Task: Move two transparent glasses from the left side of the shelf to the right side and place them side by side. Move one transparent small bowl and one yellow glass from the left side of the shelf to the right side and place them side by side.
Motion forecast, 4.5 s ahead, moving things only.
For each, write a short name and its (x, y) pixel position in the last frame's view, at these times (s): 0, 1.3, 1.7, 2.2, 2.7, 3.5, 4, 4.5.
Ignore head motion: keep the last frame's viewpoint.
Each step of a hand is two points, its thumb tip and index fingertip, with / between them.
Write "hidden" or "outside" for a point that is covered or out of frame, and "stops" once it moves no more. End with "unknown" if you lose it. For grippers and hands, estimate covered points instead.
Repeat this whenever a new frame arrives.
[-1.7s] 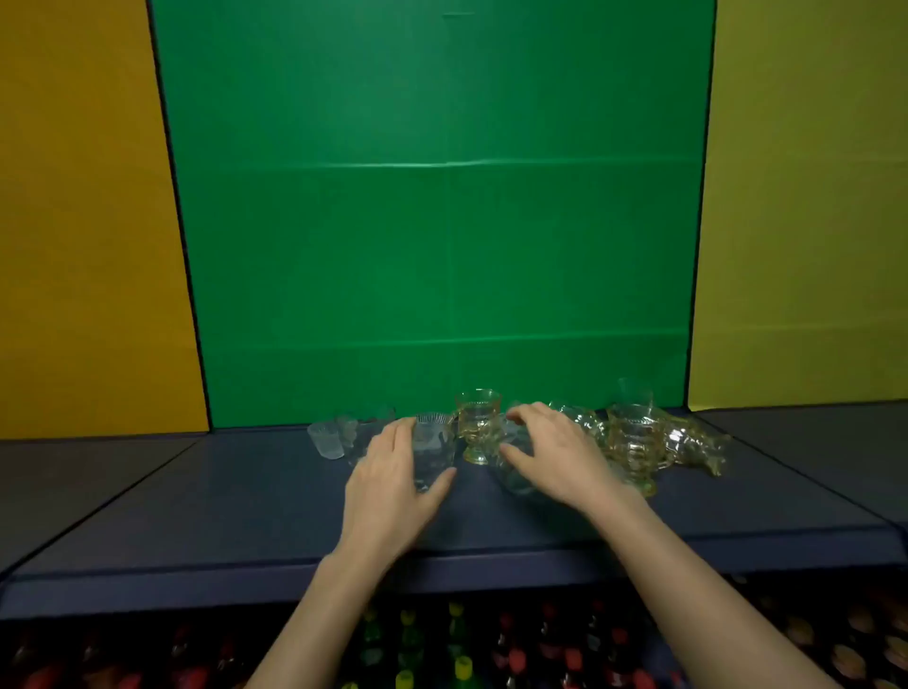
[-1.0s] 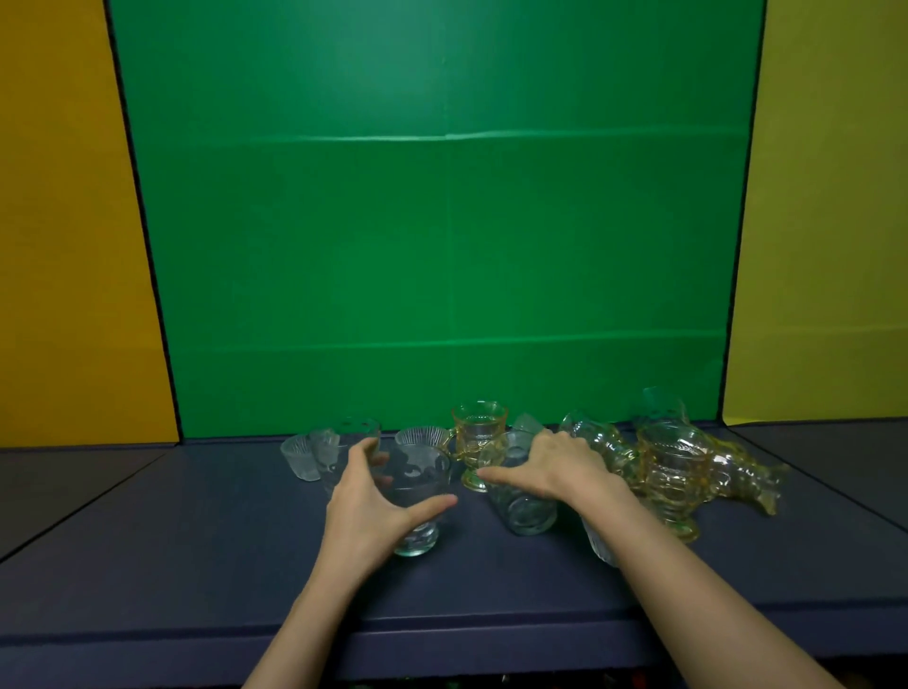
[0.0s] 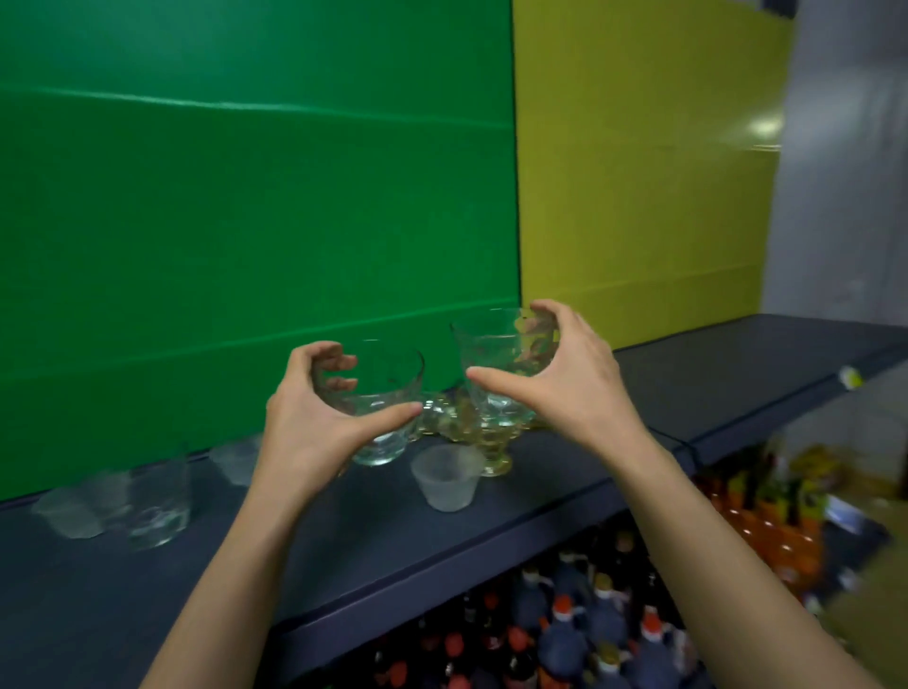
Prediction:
clear glass tumbler: (376, 402) (774, 345) (743, 350) (724, 350) hidden hidden hidden hidden
clear glass tumbler: (502, 367) (848, 340) (780, 340) (751, 342) stops
left hand: (423, 413)/(354, 344) (814, 346)/(747, 316) (777, 349)/(718, 326) (757, 347)/(698, 328) (783, 347)/(759, 354) (699, 528)/(681, 537) (522, 473)/(473, 470) (515, 458)/(420, 431)
right hand: (468, 368)/(526, 293) (843, 343)/(851, 302) (782, 342)/(779, 309) (768, 342)/(748, 309) (793, 333)/(778, 329) (675, 435)/(651, 427) (525, 412)/(508, 370) (480, 428)/(478, 385)

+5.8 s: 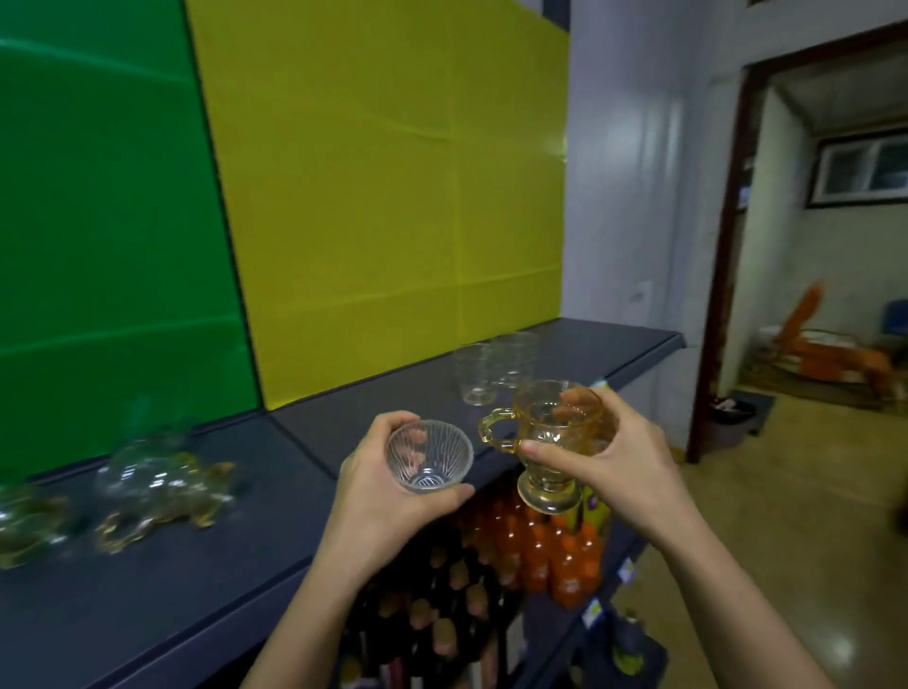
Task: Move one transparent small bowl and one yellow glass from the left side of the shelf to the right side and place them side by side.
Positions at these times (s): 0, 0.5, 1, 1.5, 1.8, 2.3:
small ribbed glass bowl: (428, 456) (610, 398) (611, 347) (604, 336) (590, 340) (571, 341)
yellow footed glass mug: (553, 443) (705, 387) (681, 341) (642, 315) (617, 315) (603, 319)
left hand: (478, 499)/(429, 424) (656, 423)/(608, 374) (644, 359)/(606, 328) (632, 343)/(597, 317) (616, 340)/(579, 318) (595, 337)/(556, 321)
right hand: (520, 453)/(551, 400) (692, 388)/(703, 355) (675, 339)/(682, 317) (642, 309)/(638, 297) (617, 311)/(612, 297) (609, 316)/(597, 300)

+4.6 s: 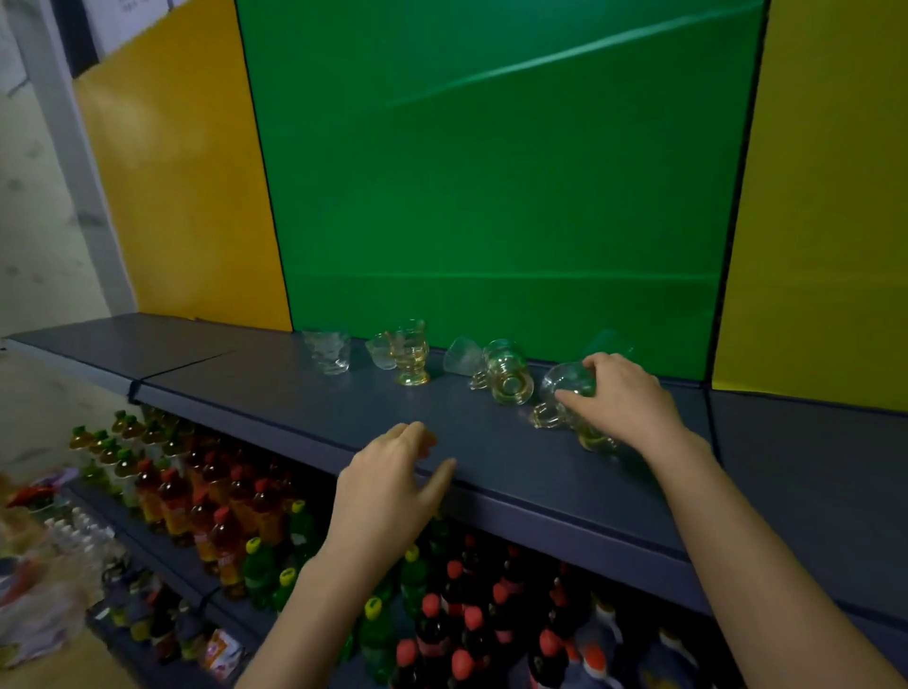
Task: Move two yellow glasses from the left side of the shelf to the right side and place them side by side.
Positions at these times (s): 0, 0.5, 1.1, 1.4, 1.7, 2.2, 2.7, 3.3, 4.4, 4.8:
yellow footed glass mug: (506, 374) (506, 374) (515, 374) (522, 374) (505, 383) (475, 380) (662, 444) hidden hidden hidden
yellow footed glass mug: (577, 405) (579, 398) (589, 391) (594, 396) (587, 399) (589, 415) outside hidden hidden hidden
left hand: (457, 448)/(438, 434) (483, 374)/(472, 368) (537, 352)/(496, 347) (543, 356)/(502, 348) (533, 368)/(505, 348) (482, 375)/(494, 349) (683, 478)/(674, 400) unknown
right hand: (552, 389)/(584, 365) (535, 400)/(591, 384) (544, 385)/(598, 347) (549, 389)/(603, 352) (545, 392)/(602, 357) (547, 399)/(628, 364) (840, 534)/outside unknown

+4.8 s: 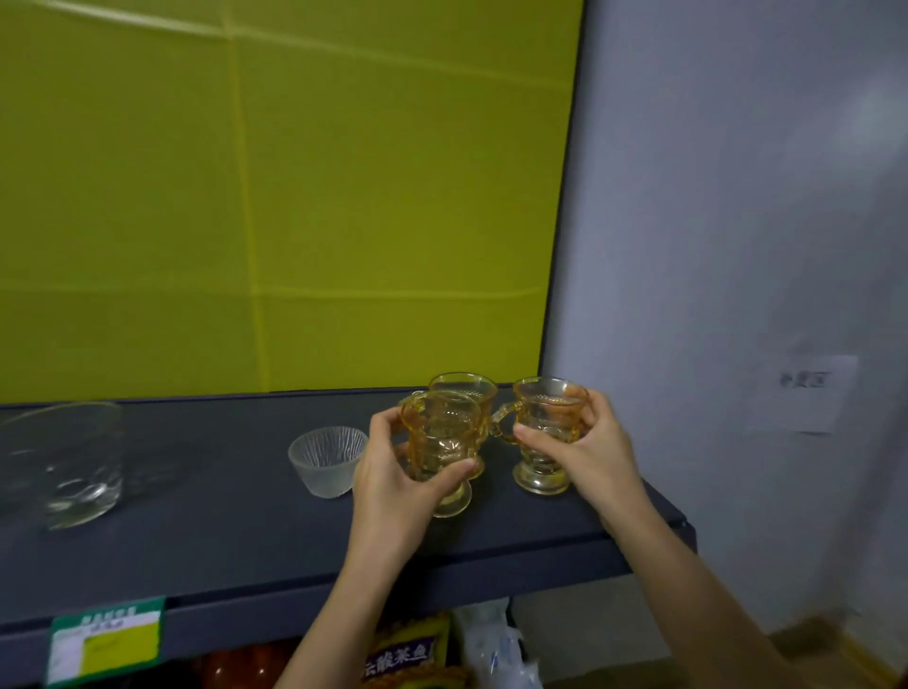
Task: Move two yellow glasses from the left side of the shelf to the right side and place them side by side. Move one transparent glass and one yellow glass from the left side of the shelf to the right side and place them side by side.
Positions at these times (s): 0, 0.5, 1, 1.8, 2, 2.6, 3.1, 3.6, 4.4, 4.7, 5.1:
yellow footed glass mug: (444, 450) (445, 440) (431, 437) stops
yellow footed glass mug: (546, 433) (529, 428) (542, 417) stops
left hand: (479, 464)/(422, 408) (474, 448)/(428, 404) (322, 429)/(303, 421) unknown
right hand: (511, 435)/(549, 391) (498, 434)/(535, 387) (439, 399)/(434, 370) outside unknown

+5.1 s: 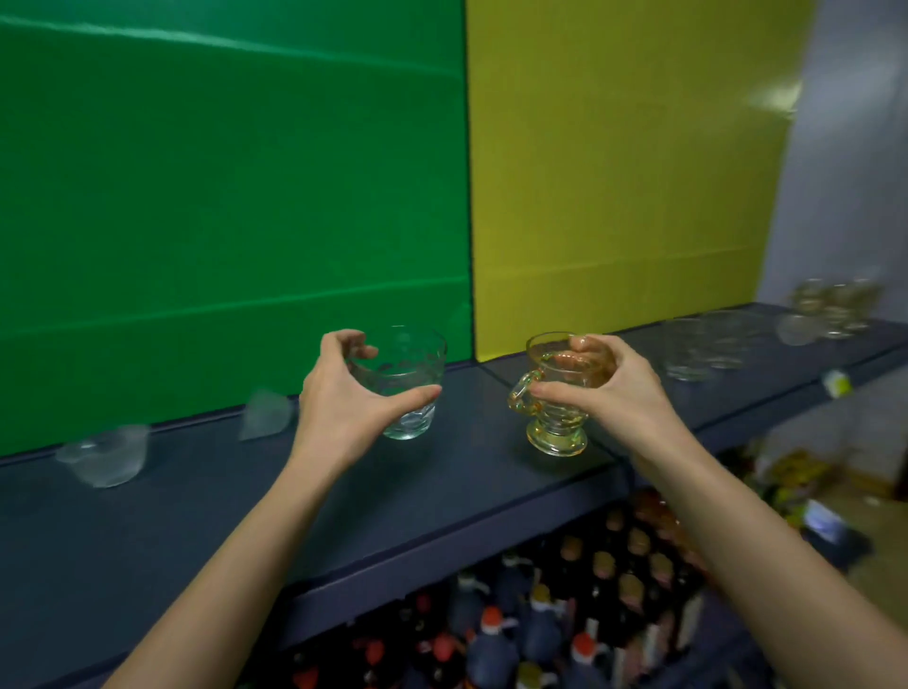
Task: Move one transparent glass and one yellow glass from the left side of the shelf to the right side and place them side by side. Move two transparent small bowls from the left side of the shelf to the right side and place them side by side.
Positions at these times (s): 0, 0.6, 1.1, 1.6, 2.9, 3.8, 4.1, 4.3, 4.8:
clear glass tumbler: (403, 382) (755, 394) (772, 362) (752, 352) stops
yellow footed glass mug: (560, 393) outside outside (844, 329) (883, 311) (859, 313) stops
left hand: (437, 389)/(370, 334) (828, 400)/(726, 348) (831, 365)/(751, 323) (803, 353)/(736, 317) (897, 295)/(871, 294) (868, 313)/(852, 313) (857, 334)/(844, 329) (874, 344)/(848, 344) (883, 461)/(822, 472)
right hand: (524, 395)/(559, 344) outside outside (860, 319)/(860, 291) outside/(904, 278) outside/(892, 282) outside/(900, 290) (889, 320)/(868, 307) (804, 406)/(772, 387)

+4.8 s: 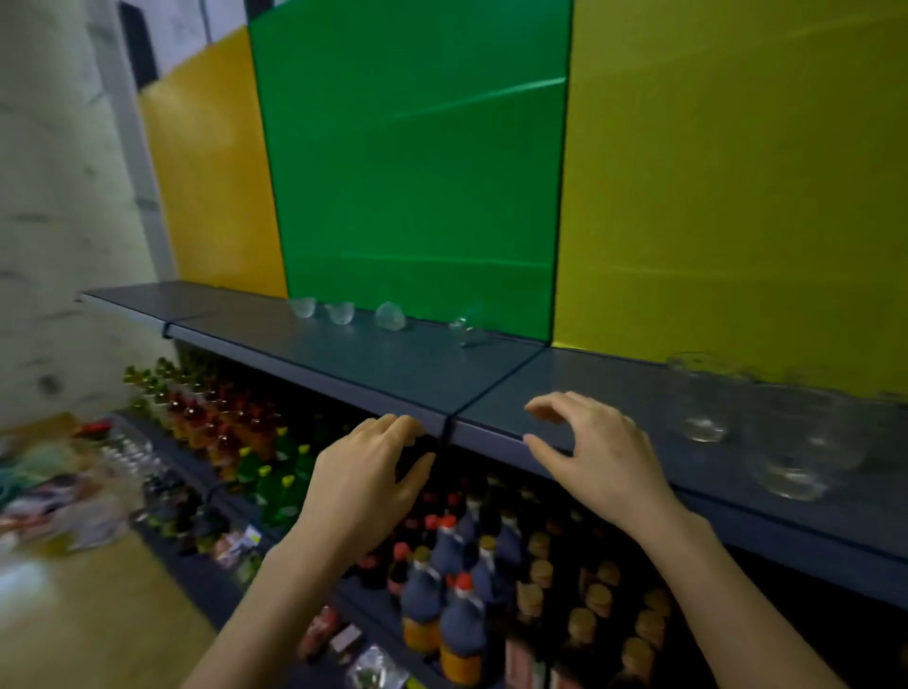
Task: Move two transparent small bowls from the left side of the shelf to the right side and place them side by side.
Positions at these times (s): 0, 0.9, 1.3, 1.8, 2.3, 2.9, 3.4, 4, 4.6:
small ribbed glass bowl: (340, 313) (340, 313) (340, 313) (341, 311) (357, 311) (399, 314) (498, 392) (872, 510) outside
small ribbed glass bowl: (390, 317) (390, 317) (391, 317) (392, 318) (392, 313) (427, 329) (573, 456) outside outside
left hand: (436, 457)/(420, 444) (296, 327)/(291, 320) (310, 310)/(301, 293) (329, 309)/(321, 285) (340, 310)/(346, 294) (349, 314)/(394, 297) (428, 403)/(486, 365) (824, 564)/(880, 468) outside
right hand: (523, 430)/(521, 402) (358, 322)/(366, 313) (362, 320)/(391, 292) (357, 317)/(387, 298) (351, 308)/(384, 291) (375, 322)/(420, 303) (487, 426)/(578, 403) outside outside

